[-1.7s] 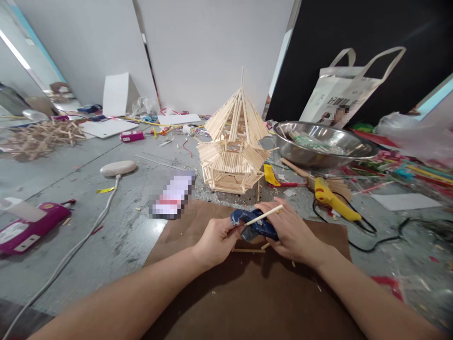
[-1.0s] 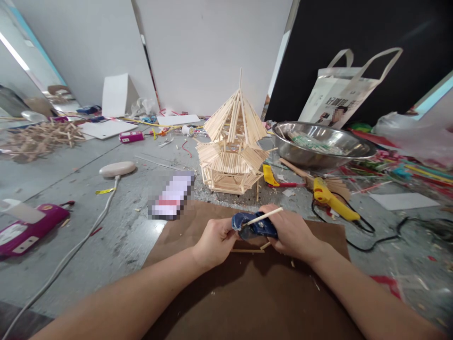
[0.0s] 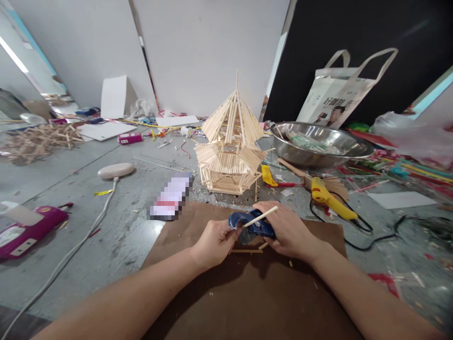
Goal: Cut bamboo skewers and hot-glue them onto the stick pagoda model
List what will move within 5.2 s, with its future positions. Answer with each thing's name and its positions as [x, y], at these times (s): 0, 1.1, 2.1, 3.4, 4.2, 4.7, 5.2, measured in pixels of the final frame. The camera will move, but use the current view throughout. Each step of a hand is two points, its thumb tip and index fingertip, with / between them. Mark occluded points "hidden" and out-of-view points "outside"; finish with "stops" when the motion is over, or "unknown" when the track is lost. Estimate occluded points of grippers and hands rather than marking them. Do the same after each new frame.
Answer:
blue-handled cutter: [253, 225] [254, 226] [257, 219] [261, 207] stops
bamboo skewer: [259, 217] [259, 218] [249, 206] [245, 229] [246, 229] [245, 227] [240, 224]
right hand: [268, 231]/[253, 209] [270, 232]/[256, 215] [267, 226]/[255, 201] [254, 228]/[251, 227] [254, 230]/[255, 234] [252, 227]/[256, 232] [260, 221]/[253, 220]

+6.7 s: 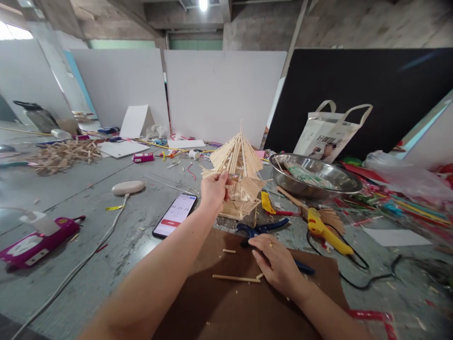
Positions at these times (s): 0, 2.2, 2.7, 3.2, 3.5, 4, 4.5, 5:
yellow hot glue gun: [325, 232] hidden [341, 199] [260, 163] [250, 162] [248, 161] [249, 155] [251, 152]
left hand: [227, 170]/[230, 177] [228, 168]/[230, 175] [223, 170]/[231, 178] stops

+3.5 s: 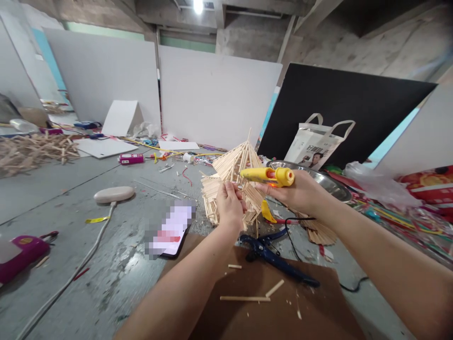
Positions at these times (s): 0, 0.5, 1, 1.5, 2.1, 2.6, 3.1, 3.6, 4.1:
yellow hot glue gun: [270, 177] [268, 175] [270, 168] [271, 165] [272, 161] [274, 161] [274, 161] [274, 159] [272, 157]
right hand: [258, 185]/[264, 189] [257, 185]/[259, 185] [258, 180]/[262, 182] [260, 176]/[266, 179] [261, 171]/[269, 179] [262, 171]/[271, 180] [263, 171]/[269, 178] [263, 168]/[266, 174] [262, 167]/[271, 176]

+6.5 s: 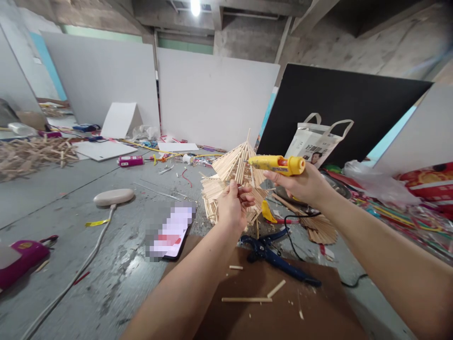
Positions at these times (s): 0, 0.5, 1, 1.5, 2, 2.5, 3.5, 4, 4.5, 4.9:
yellow hot glue gun: hidden hidden [280, 165] [265, 143] [263, 148] [263, 148] [245, 149] [306, 162] [327, 227] [318, 232]
short bamboo stick: [277, 288] [277, 288] [277, 288] [277, 288] [277, 288] [277, 288] [277, 288] [277, 288] [277, 288] [261, 247]
left hand: [234, 181]/[243, 184] [234, 180]/[242, 184] [233, 180]/[240, 185] [233, 179]/[239, 184] [235, 178]/[238, 181] [235, 177]/[239, 181] [236, 177]/[241, 180] [234, 182]/[243, 193] [296, 254]/[288, 258] [292, 296]/[288, 300]

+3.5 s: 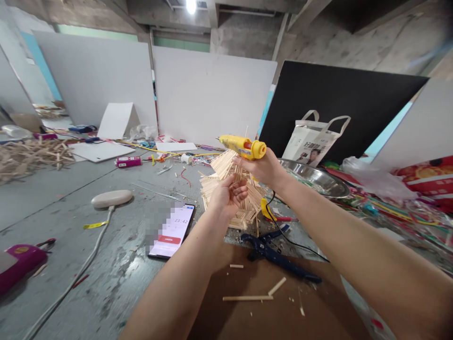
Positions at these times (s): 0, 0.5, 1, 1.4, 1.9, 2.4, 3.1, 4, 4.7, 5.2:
yellow hot glue gun: [243, 147] [304, 159] [327, 223] [318, 229] [317, 228] [312, 228] [310, 228] [309, 229] [309, 229] [289, 186]
short bamboo stick: [277, 285] [277, 285] [277, 285] [261, 245] [244, 200] [233, 174] [230, 171] stops
left hand: [235, 176]/[239, 178] [233, 181]/[242, 192] [296, 251]/[288, 256] [293, 293]/[288, 298] [255, 211]/[255, 206] [231, 182]/[233, 188] [231, 177]/[234, 188] [233, 177]/[235, 186] [232, 178]/[236, 187] [225, 174]/[227, 186]
right hand: [234, 158]/[235, 160] [283, 169]/[282, 168] [306, 223]/[303, 221] [300, 229]/[297, 227] [299, 229]/[297, 228] [294, 229]/[291, 229] [293, 229]/[291, 230] [292, 229]/[291, 232] [292, 230]/[290, 231] [277, 198]/[279, 199]

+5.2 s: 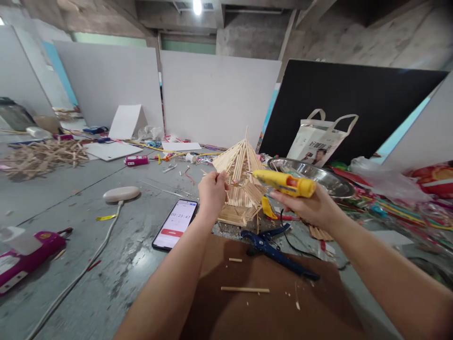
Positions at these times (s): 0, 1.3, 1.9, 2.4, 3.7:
yellow hot glue gun: [285, 183] [258, 166] [262, 166] hidden [262, 162]
right hand: [273, 195]/[276, 196] [248, 178]/[257, 179] [252, 178]/[254, 172] unknown

